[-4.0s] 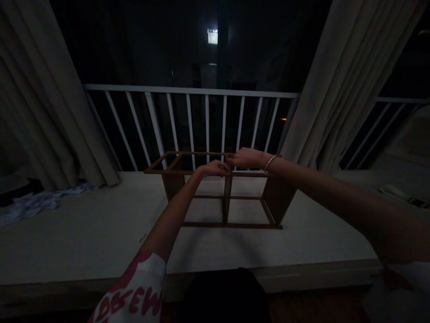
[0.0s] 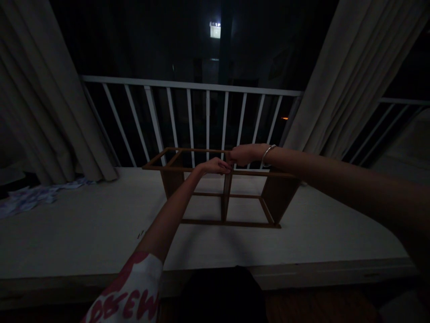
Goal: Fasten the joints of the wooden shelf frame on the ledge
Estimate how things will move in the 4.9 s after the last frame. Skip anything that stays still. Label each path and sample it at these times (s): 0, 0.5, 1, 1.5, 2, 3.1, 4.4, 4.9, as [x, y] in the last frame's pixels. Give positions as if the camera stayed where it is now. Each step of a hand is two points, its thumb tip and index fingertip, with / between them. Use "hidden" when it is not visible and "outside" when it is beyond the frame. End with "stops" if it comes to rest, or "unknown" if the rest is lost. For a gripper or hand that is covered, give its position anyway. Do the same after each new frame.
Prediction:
small metal hex key: [232, 164] [233, 164] [233, 164] [233, 165] [235, 160] [227, 164] [209, 152] [166, 158]
left hand: [230, 173]/[232, 171] [230, 173]/[232, 170] [229, 173]/[232, 170] [230, 173]/[232, 170] [230, 169]/[232, 168] [227, 163]/[227, 168] [210, 152]/[211, 152] [167, 159]/[166, 158]
right hand: [235, 165]/[237, 165] [233, 162]/[235, 161] [233, 163]/[234, 162] [232, 157]/[235, 158] [234, 154]/[237, 156] [232, 153]/[232, 166] [226, 162]/[232, 167] [226, 162]/[232, 167]

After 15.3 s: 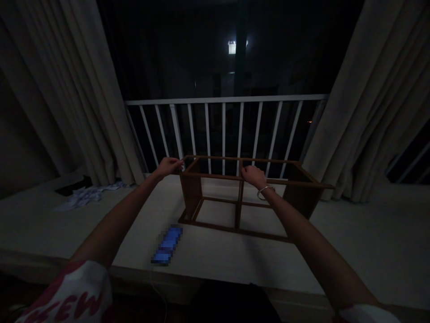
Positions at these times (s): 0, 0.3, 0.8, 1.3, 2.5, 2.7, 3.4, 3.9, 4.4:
small metal hex key: [183, 165] [182, 165] [182, 165] [183, 165] hidden hidden hidden [183, 164] [187, 157]
left hand: [184, 162]/[183, 165] [181, 162]/[183, 163] [182, 162]/[184, 163] [181, 163]/[183, 163] [183, 165]/[181, 165] [184, 165]/[181, 165] [186, 165]/[184, 166] [182, 166]/[183, 164] [188, 153]/[187, 154]

